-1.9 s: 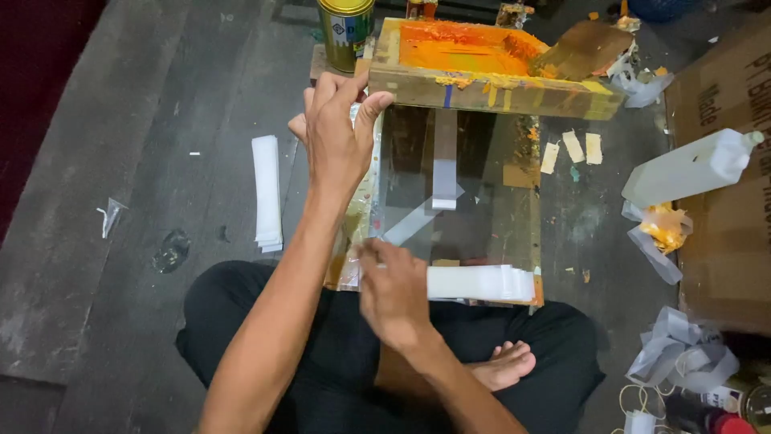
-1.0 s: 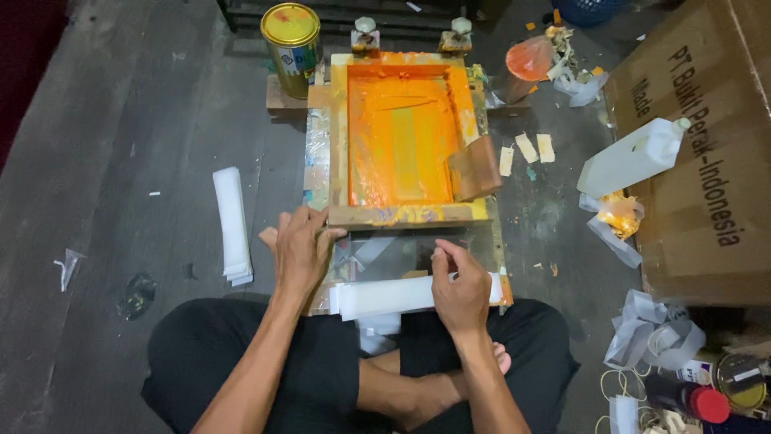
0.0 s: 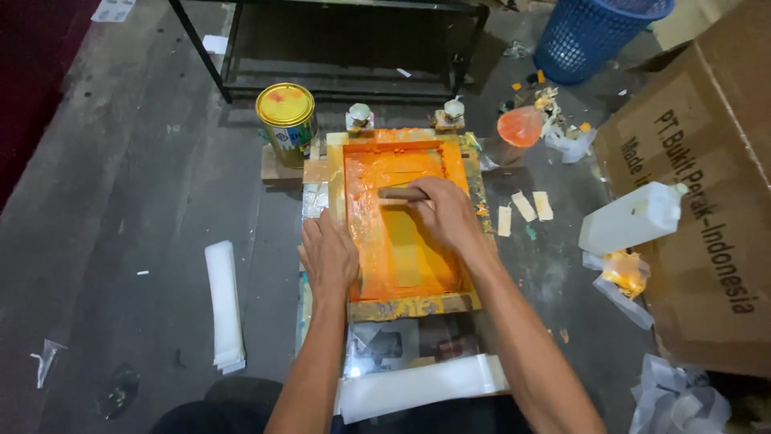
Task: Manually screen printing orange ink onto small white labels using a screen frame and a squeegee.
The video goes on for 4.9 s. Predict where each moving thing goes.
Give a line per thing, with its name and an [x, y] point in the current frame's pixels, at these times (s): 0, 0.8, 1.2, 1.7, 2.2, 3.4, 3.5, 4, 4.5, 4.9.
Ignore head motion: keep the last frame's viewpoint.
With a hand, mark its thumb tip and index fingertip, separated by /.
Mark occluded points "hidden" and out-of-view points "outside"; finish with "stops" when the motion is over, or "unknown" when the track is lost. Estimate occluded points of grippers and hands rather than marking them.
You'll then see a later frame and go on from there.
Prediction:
wooden squeegee: [407, 198] [401, 291] [405, 198] [402, 264] [402, 255] [402, 218] [401, 205] [391, 270] [403, 216] [396, 234]
left hand: [341, 220]/[329, 213] [332, 212]/[324, 204] [338, 220]/[330, 212] [337, 214]/[329, 205] [335, 230]/[324, 218] [340, 227]/[329, 217] [338, 228]/[329, 217] [333, 206]/[323, 196] [339, 219]/[327, 208] [339, 224]/[328, 213]
right hand: [411, 202]/[408, 198] [428, 289]/[410, 269] [416, 204]/[406, 190] [418, 268]/[406, 258] [423, 255]/[411, 240] [418, 221]/[407, 204] [411, 210]/[401, 196] [424, 279]/[408, 268] [418, 222]/[410, 205] [409, 237]/[396, 224]

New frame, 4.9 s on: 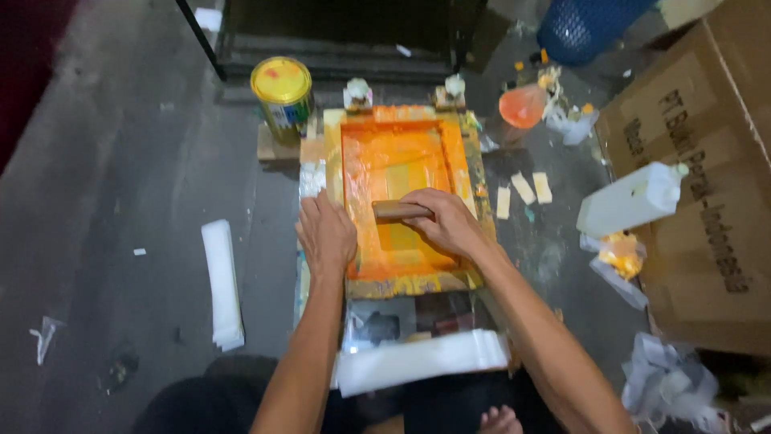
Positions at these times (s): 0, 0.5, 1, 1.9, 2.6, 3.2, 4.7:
wooden squeegee: [404, 211] [414, 269] [403, 169] [414, 230] [407, 241] [415, 227] [400, 169]
right hand: [411, 218]/[398, 205] [424, 276]/[418, 261] [409, 178]/[404, 164] [422, 241]/[418, 224] [416, 243]/[411, 235] [431, 228]/[417, 216] [411, 175]/[402, 163]

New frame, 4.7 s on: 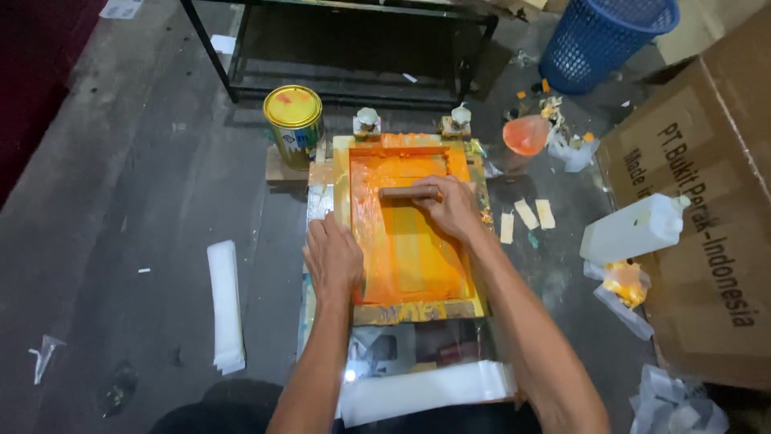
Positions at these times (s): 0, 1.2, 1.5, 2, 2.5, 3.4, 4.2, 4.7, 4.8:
wooden screen frame with orange ink: [407, 225] [407, 225] [407, 225] [407, 225] [407, 225] [417, 232] [425, 188] [423, 184] [419, 187]
wooden squeegee: [410, 195] [411, 196] [406, 207] [418, 278] [470, 242] [484, 234] stops
translucent white label strip: hidden hidden hidden hidden hidden hidden [416, 273] [410, 294] [416, 323]
left hand: [341, 226]/[336, 215] [342, 226]/[333, 216] [339, 222]/[331, 212] [339, 212]/[330, 203] [339, 210]/[332, 201] [360, 328]/[344, 295] [354, 248]/[334, 230] [351, 248]/[332, 232] [353, 259]/[333, 239]
right hand: [420, 201]/[411, 189] [421, 205]/[418, 192] [414, 214]/[411, 201] [429, 287]/[423, 275] [460, 256]/[476, 274] [496, 339]/[512, 320] [422, 328]/[421, 300] [427, 343]/[423, 339] [460, 365]/[457, 353]

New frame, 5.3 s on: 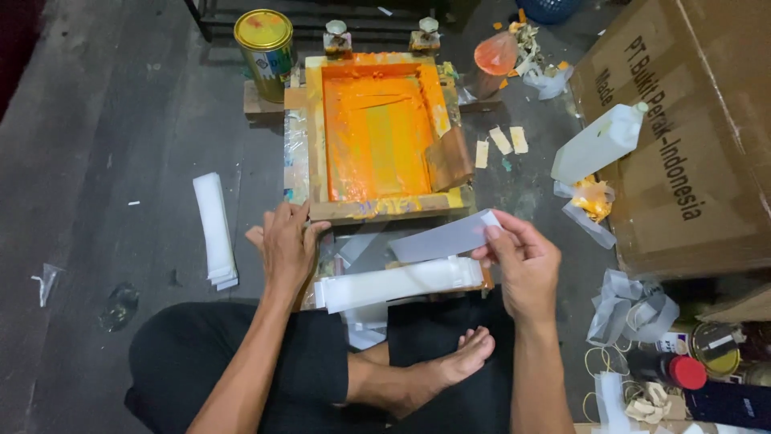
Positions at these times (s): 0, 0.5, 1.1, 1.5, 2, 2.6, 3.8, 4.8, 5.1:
translucent white label strip: [443, 237] [375, 204] [199, 161] [218, 204] [222, 204] hidden hidden hidden hidden
stack of white label strips: [399, 283] [399, 283] [399, 283] [399, 283] [399, 283] [399, 283] [400, 255] [395, 277] [391, 282]
left hand: [327, 218]/[314, 199] [269, 211]/[282, 219] [209, 166]/[223, 183] [218, 194]/[208, 194] [216, 200]/[204, 202] [214, 170]/[205, 166] [398, 273]/[392, 235] [394, 278]/[391, 270] [395, 287]/[392, 282]
right hand: [493, 231]/[495, 213] [432, 194]/[429, 178] [217, 213]/[233, 193] [231, 232]/[239, 234] [239, 229]/[244, 241] [290, 194]/[283, 198] [442, 237]/[446, 217] [436, 283]/[443, 247] [442, 282]/[437, 262]

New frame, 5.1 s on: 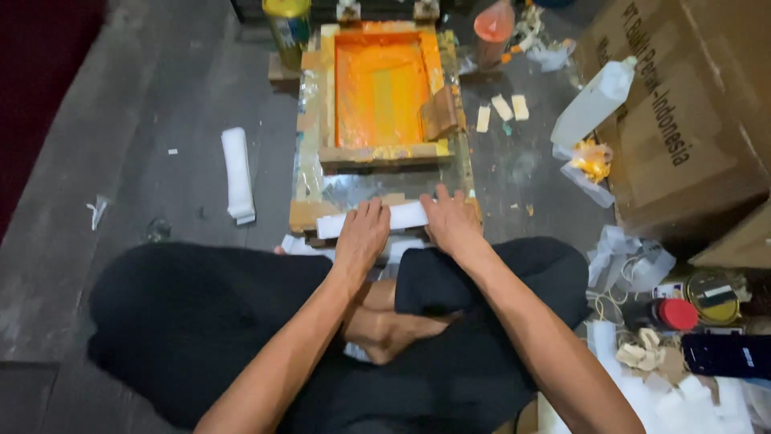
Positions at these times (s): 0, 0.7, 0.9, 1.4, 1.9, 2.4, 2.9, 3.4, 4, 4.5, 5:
stack of white label strips: [383, 218] [392, 194] [387, 184] [384, 178] [383, 176] [381, 171] [381, 173] [378, 169] [377, 162] [375, 162] [373, 149]
translucent white label strip: hidden hidden hidden hidden hidden hidden hidden hidden hidden [392, 191] [421, 180]
left hand: [383, 216]/[381, 212] [360, 199]/[355, 196] [346, 192]/[345, 186] [351, 195]/[349, 179] [342, 194]/[345, 179] [342, 195]/[346, 175] [339, 201]/[346, 191] [357, 220]/[349, 185] [360, 209]/[364, 181] [359, 215]/[358, 180] [364, 219]/[357, 176]
right hand: [431, 222]/[428, 204] [428, 199]/[428, 192] [428, 195]/[428, 173] [432, 192]/[427, 158] [441, 191]/[438, 165] [432, 196]/[431, 169] [431, 190]/[424, 185] [431, 209]/[426, 186] [416, 205]/[413, 189] [416, 192]/[417, 180] [456, 186]/[454, 177]

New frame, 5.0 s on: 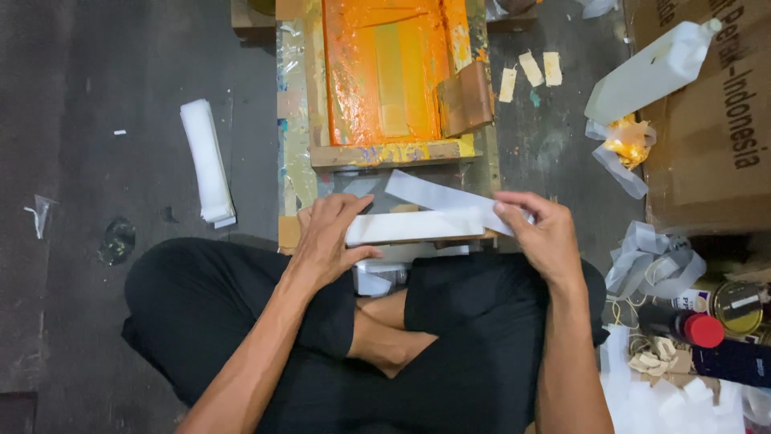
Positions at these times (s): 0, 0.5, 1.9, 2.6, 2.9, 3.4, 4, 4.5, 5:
wooden screen frame with orange ink: [388, 66] [392, 29] outside outside outside outside outside [394, 56] [397, 75]
wooden squeegee: [465, 100] [465, 100] [465, 100] [465, 100] [465, 100] [465, 100] [465, 100] [465, 100] [476, 112]
translucent white label strip: [453, 201] [452, 194] [398, 108] [400, 109] [399, 107] [401, 106] [400, 108] hidden hidden
left hand: [383, 254]/[373, 200] [343, 147]/[315, 120] [323, 29]/[278, 5] [326, 31]/[281, 7] [324, 29]/[281, 8] [326, 29]/[283, 7] [328, 47]/[287, 22] [347, 172]/[315, 140] [336, 64]/[319, 79]
right hand: [498, 211]/[496, 199] [493, 211]/[474, 194] [402, 171]/[403, 150] [403, 169]/[403, 149] [404, 168]/[402, 148] [403, 168]/[405, 150] [409, 168]/[409, 150] [426, 185]/[419, 170] [468, 125]/[501, 114]

